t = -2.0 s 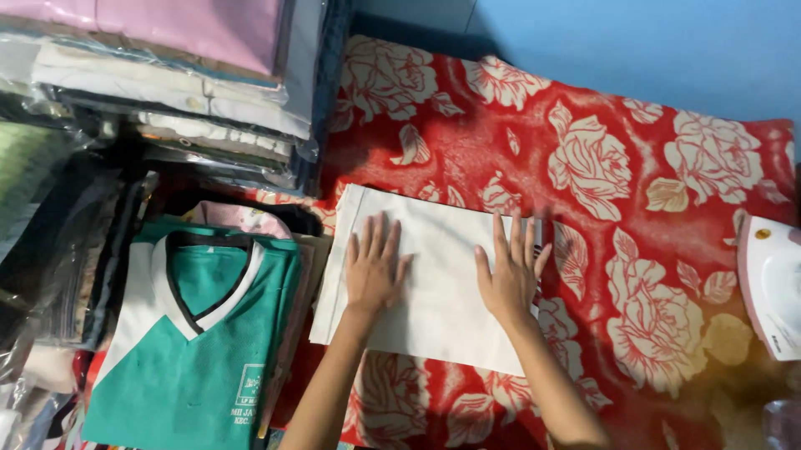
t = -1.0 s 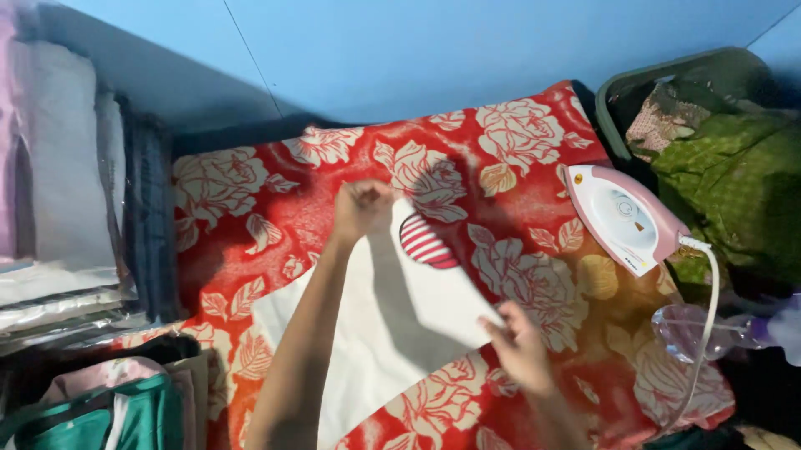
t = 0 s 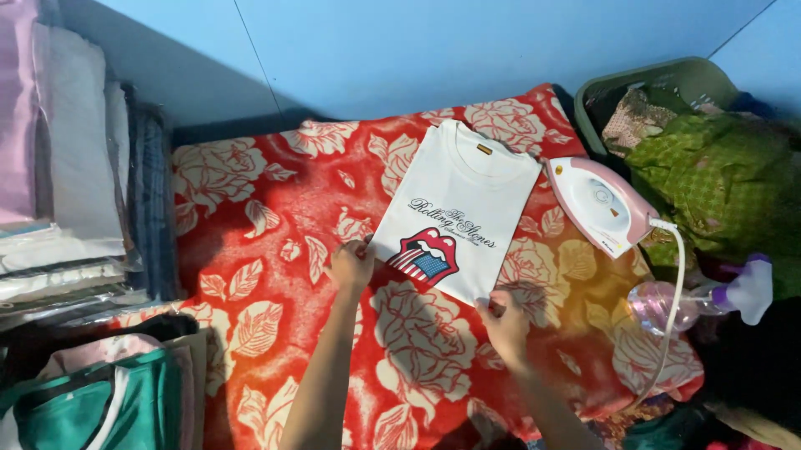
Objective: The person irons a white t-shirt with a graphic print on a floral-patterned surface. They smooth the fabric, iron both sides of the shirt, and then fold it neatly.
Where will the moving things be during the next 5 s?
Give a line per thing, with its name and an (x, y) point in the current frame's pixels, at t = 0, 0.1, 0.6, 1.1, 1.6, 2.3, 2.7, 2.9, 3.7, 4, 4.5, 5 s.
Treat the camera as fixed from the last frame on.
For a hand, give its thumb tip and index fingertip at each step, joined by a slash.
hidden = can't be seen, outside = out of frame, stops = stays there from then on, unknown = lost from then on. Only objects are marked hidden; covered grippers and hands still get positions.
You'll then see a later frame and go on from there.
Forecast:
white Rolling Stones t-shirt: (457, 212) (454, 212) (433, 297) (432, 310) (438, 299) (429, 292) (421, 295) stops
pink and white iron: (601, 204) (601, 204) (601, 204) (601, 204) (601, 204) (601, 204) (601, 204) (601, 204) (551, 214) (421, 264) (419, 249) (410, 233)
left hand: (373, 251)/(367, 250) (371, 251)/(366, 250) (368, 377)/(356, 383) (372, 239)/(368, 237) (386, 213)/(379, 210) (380, 232)/(358, 213) (406, 339)/(376, 308) (402, 359)/(368, 327) (386, 376)/(351, 346) (388, 366)/(350, 338) stops
right hand: (476, 304)/(492, 297) (475, 302)/(489, 294) (507, 343)/(506, 326) (485, 220)/(490, 218) (484, 214)/(490, 210) (478, 232)/(496, 211) (439, 368)/(462, 323) (451, 390)/(474, 341) (555, 208)/(563, 196) (425, 248)/(419, 231) (421, 234)/(422, 221) (411, 223)/(413, 215)

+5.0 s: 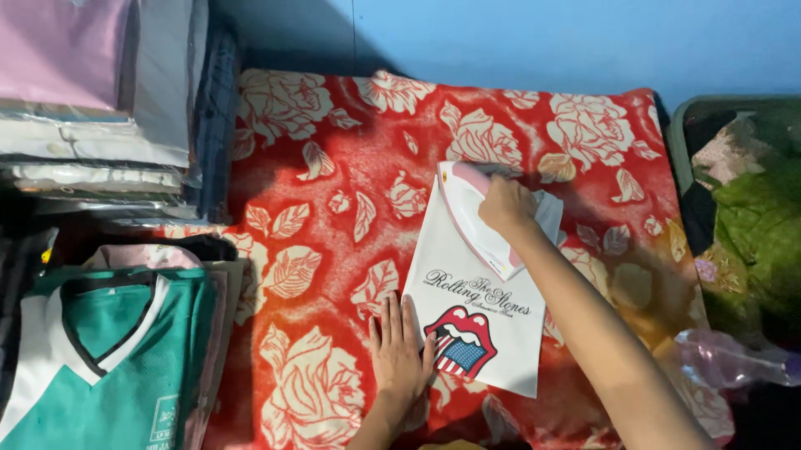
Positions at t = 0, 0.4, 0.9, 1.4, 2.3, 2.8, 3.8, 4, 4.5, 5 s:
pink and white iron: (484, 215) (489, 243) (483, 278) (465, 339) (534, 322) (561, 308) (560, 255) (550, 291) (549, 379) (519, 281)
left hand: (433, 338)/(401, 301) (433, 344)/(401, 307) (430, 359)/(396, 320) (366, 345)/(341, 321) (453, 317)/(432, 279) stops
right hand: (494, 206)/(497, 199) (496, 238)/(492, 219) (495, 270)/(483, 252) (482, 336)/(465, 319) (538, 314)/(557, 302) (565, 297)/(584, 258) (568, 238)/(585, 210) (557, 278)/(573, 242) (548, 364)/(560, 316) (521, 276)/(519, 236)

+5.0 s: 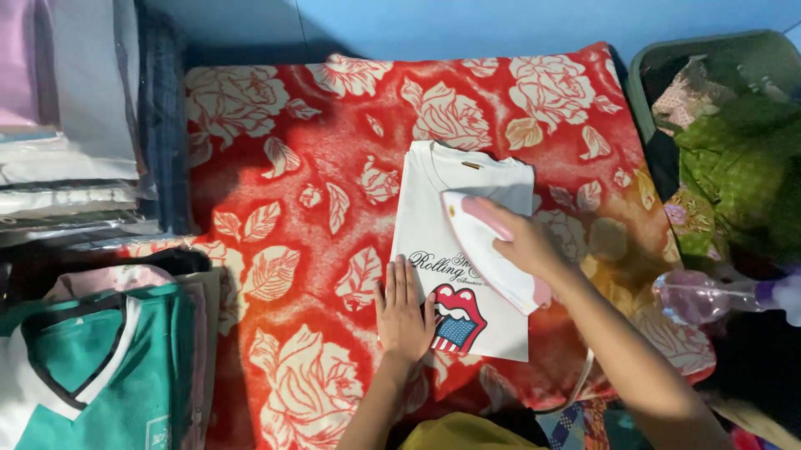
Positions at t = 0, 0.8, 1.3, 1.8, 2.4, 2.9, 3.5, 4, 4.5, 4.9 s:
pink and white iron: (496, 247) (441, 215) (449, 336) (514, 316) (504, 197) (502, 209) (455, 189) (498, 214) (509, 219) (546, 226)
left hand: (434, 294)/(408, 261) (435, 301)/(406, 266) (349, 351)/(335, 318) (437, 298)/(417, 262) (431, 306)/(407, 268) stops
right hand: (498, 242)/(491, 202) (433, 206)/(410, 169) (457, 344)/(402, 330) (516, 315)/(502, 266) (510, 186)/(497, 140) (509, 201)/(489, 158) (456, 175)/(440, 136) (506, 207)/(485, 156) (519, 211)/(504, 161) (551, 209)/(559, 169)

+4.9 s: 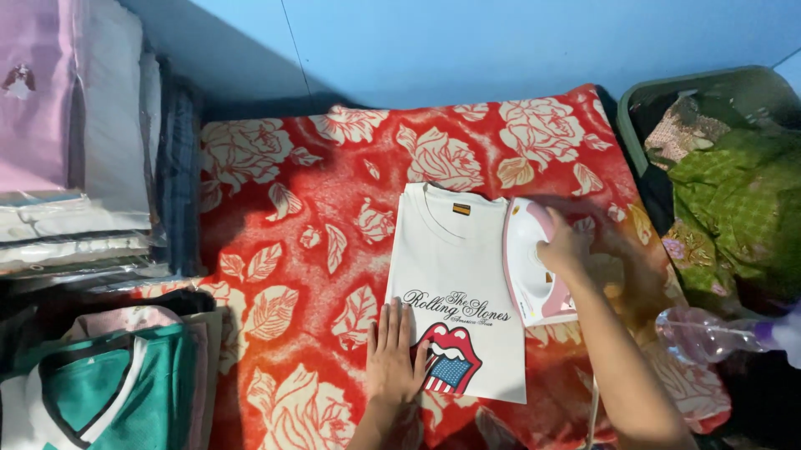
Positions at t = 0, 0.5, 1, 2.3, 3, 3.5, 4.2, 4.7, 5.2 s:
white Rolling Stones t-shirt: (456, 292) (456, 292) (456, 292) (456, 292) (456, 292) (456, 292) (471, 289) (442, 312) (439, 299)
pink and white iron: (541, 262) (526, 308) (515, 282) (536, 368) (552, 294) (598, 303) stops
left hand: (427, 341)/(402, 303) (426, 340)/(400, 302) (427, 345)/(394, 308) (421, 344)/(391, 309) (423, 346)/(380, 315) (412, 391)/(425, 386) (460, 352)/(464, 360) (415, 381)/(425, 382) (390, 380)/(385, 376)
right hand: (545, 246)/(551, 206) (533, 295)/(533, 245) (527, 282)/(495, 238) (553, 369)/(538, 313) (556, 273)/(568, 241) (474, 398)/(463, 372) (518, 370)/(518, 364) (497, 313)/(480, 310) (489, 273)/(466, 269)

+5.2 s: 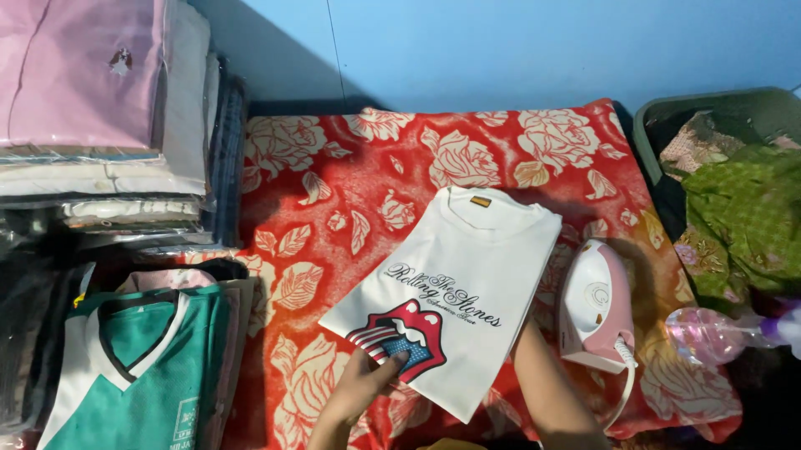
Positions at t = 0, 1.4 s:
white Rolling Stones t-shirt: (451, 290) (150, 360)
left hand: (400, 357)/(395, 355) outside
right hand: (500, 277)/(478, 273) (232, 234)/(205, 253)

